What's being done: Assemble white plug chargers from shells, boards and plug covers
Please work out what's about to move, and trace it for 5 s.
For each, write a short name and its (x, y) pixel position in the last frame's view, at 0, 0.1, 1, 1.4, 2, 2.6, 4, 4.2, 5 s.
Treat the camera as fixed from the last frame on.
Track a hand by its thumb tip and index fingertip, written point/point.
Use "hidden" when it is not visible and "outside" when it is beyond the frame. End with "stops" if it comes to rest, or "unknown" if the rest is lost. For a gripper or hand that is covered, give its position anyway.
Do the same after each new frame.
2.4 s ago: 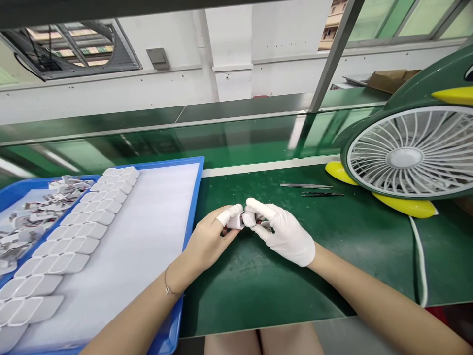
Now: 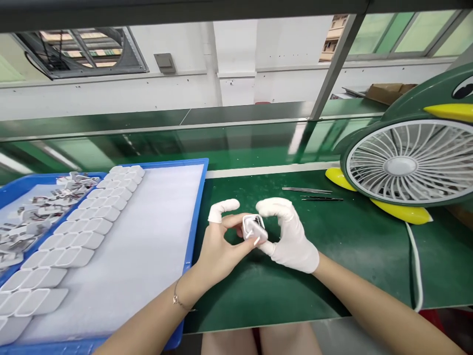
white charger shell: (252, 227) (248, 227) (248, 228) (247, 228) (249, 222) (246, 219) (229, 209) (227, 205) (224, 214)
circuit board with wired plug cover: (256, 233) (255, 242) (263, 237) (263, 240) (266, 225) (265, 225) (244, 202) (244, 203) (239, 214)
black tweezers: (322, 199) (322, 199) (322, 199) (322, 199) (322, 199) (322, 199) (322, 199) (313, 199) (282, 200)
left hand: (258, 236)/(243, 212) (253, 235)/(246, 211) (255, 239)/(253, 214) (252, 238)/(256, 223) (244, 230)/(254, 215) (245, 228)/(257, 220) (236, 213)/(226, 201) (237, 212)/(223, 189) (225, 216)/(230, 202)
right hand: (255, 236)/(262, 214) (253, 240)/(262, 208) (261, 239)/(254, 254) (260, 243)/(256, 260) (266, 231)/(263, 221) (260, 228)/(258, 219) (318, 192)/(310, 191) (318, 198)/(312, 193) (289, 206)/(283, 199)

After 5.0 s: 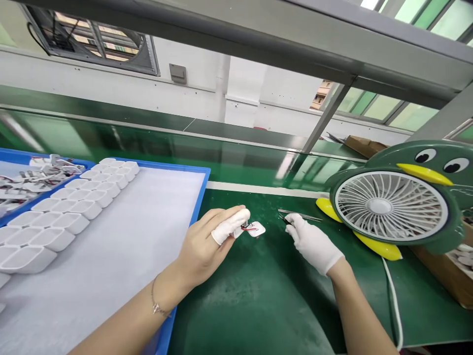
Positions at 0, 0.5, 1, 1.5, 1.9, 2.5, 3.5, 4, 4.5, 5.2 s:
white charger shell: (238, 227) (240, 228) (240, 231) (241, 233) (242, 231) (242, 232) (244, 234) (245, 234) (245, 237) (237, 222)
circuit board with wired plug cover: (253, 229) (252, 229) (253, 232) (253, 233) (254, 234) (254, 236) (260, 242) (260, 242) (259, 245) (254, 231)
black tweezers: (288, 222) (264, 241) (268, 238) (268, 240) (278, 239) (280, 239) (291, 228) (291, 229) (294, 230) (295, 233)
left hand: (235, 229)/(250, 215) (236, 229)/(253, 217) (239, 231)/(257, 219) (237, 232)/(253, 219) (236, 232)/(252, 219) (238, 234)/(255, 219) (245, 241)/(248, 209) (245, 241)/(250, 209) (247, 245)/(248, 212) (244, 231)/(235, 202)
right hand: (288, 229)/(282, 221) (269, 249)/(263, 234) (267, 246)/(260, 232) (266, 247)/(258, 232) (270, 247)/(264, 234) (272, 246)/(263, 234) (275, 240)/(268, 229) (274, 240)/(267, 228) (272, 245)/(265, 231) (276, 244)/(268, 233)

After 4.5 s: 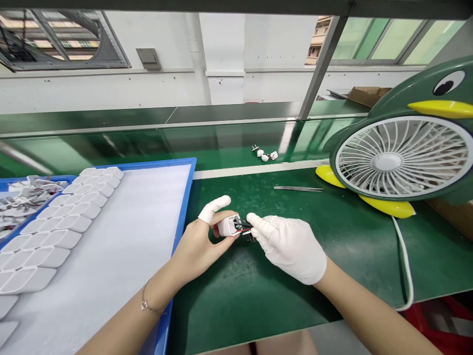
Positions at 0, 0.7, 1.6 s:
white charger shell: (230, 226) (219, 213) (222, 225)
circuit board with wired plug cover: (246, 232) (238, 218) (240, 243)
black tweezers: (247, 224) (247, 227) (227, 259)
left hand: (234, 233)/(229, 200) (228, 220)/(213, 191) (227, 230)/(215, 194)
right hand: (259, 229)/(251, 216) (262, 229)/(252, 218) (236, 256)/(232, 250)

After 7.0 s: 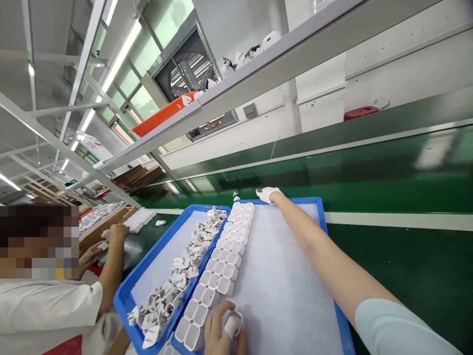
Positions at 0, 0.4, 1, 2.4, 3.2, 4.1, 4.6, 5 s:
white charger shell: hidden (242, 316) outside (449, 309) (459, 318) (421, 289) (427, 291) (447, 296)
circuit board with wired plug cover: (259, 192) (307, 192) outside outside outside outside outside outside
right hand: (254, 197)/(256, 193) (313, 196)/(309, 197) outside outside outside outside outside outside

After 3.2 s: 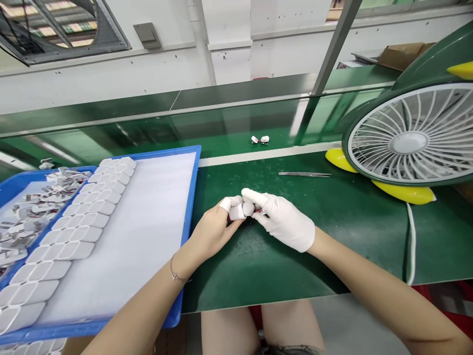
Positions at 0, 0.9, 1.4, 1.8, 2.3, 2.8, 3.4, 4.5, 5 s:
white charger shell: (237, 211) (227, 202) (228, 202) (230, 201) (234, 205) (234, 208) (239, 215) (244, 217) (245, 228)
circuit board with wired plug cover: (251, 208) (263, 195) (262, 194) (264, 188) (258, 196) (252, 206) (252, 213) (243, 197) (243, 247)
left hand: (244, 218)/(241, 204) (233, 209)/(228, 195) (236, 209)/(229, 196) (238, 210)/(228, 194) (239, 213)/(238, 196) (241, 217)/(239, 200) (243, 222)/(248, 206) (249, 218)/(241, 215) (251, 241)/(254, 214)
right hand: (259, 209)/(241, 189) (252, 204)/(247, 183) (256, 192)/(252, 180) (263, 185)/(256, 175) (257, 204)/(250, 187) (253, 211)/(247, 189) (250, 217)/(241, 191) (244, 219)/(247, 209) (256, 226)/(248, 239)

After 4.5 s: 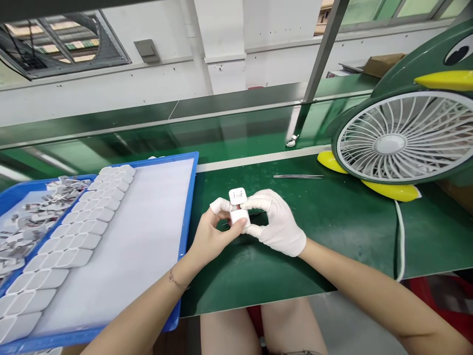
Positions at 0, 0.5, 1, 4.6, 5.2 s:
white charger shell: (239, 217) (241, 228) (242, 239) hidden hidden
circuit board with wired plug cover: (238, 198) (239, 246) (246, 259) hidden hidden
circuit board with wired plug cover: (293, 141) (293, 141) (293, 141) (287, 245) (262, 195)
white charger shell: hidden hidden hidden (34, 280) (221, 193)
left hand: (245, 219)/(237, 216) (247, 240)/(248, 213) (247, 254)/(248, 227) (72, 279)/(66, 288) (233, 196)/(226, 190)
right hand: (240, 220)/(242, 209) (251, 225)/(244, 238) (255, 237)/(246, 248) (281, 239)/(274, 216) (260, 195)/(255, 184)

